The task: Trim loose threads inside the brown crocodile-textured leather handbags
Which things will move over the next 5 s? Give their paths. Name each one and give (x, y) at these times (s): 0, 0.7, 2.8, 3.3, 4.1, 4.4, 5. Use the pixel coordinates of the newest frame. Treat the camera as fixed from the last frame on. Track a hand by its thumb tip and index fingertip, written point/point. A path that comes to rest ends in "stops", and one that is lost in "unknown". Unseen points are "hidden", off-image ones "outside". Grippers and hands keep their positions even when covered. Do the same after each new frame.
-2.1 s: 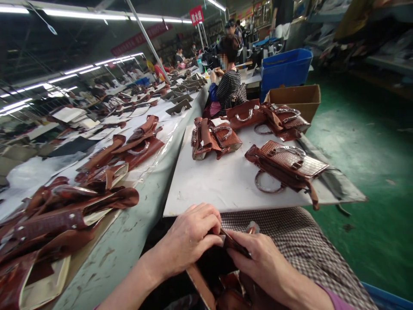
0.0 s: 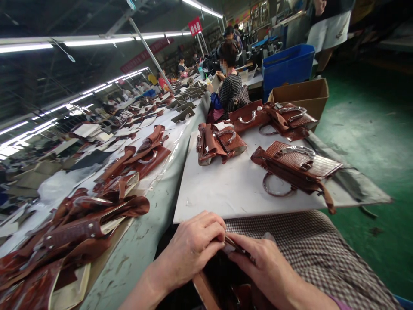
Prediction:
brown leather handbag: (226, 282) (221, 285) (242, 269) (241, 282) (207, 229) (217, 268) (240, 309)
left hand: (221, 242)/(222, 247) (218, 245)/(222, 241) (235, 239)/(238, 239) (218, 242)/(225, 243) unknown
right hand: (232, 253)/(222, 246) (228, 267)/(218, 240) (234, 244)/(225, 236) (233, 248)/(221, 239) (222, 245)/(225, 249) (238, 252)/(225, 251) (216, 253)/(206, 247)

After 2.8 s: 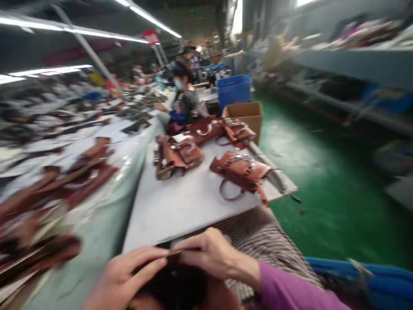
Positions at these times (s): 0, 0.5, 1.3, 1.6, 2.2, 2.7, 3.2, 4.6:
brown leather handbag: (181, 288) (179, 304) (148, 258) (152, 300) outside outside outside outside
left hand: (174, 259)/(179, 257) (157, 269)/(166, 267) unknown
right hand: (175, 265)/(168, 259) (172, 270)/(165, 264) (165, 270)/(169, 273) (178, 272)/(166, 277) (154, 283)/(144, 281) (149, 302)/(140, 291) (142, 308)/outside (162, 284)/(151, 286)

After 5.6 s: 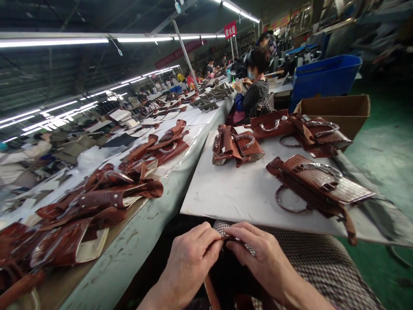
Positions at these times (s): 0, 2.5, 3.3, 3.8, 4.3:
brown leather handbag: (231, 282) (218, 262) (215, 261) (240, 259) (238, 255)
left hand: (219, 240)/(222, 249) (179, 272)/(184, 217) (186, 285)/(192, 208) (216, 255)/(217, 215) (215, 261)/(219, 219)
right hand: (231, 244)/(222, 235) (266, 236)/(268, 243) (227, 256)/(233, 254) (256, 234)/(237, 230) (230, 227)/(237, 222)

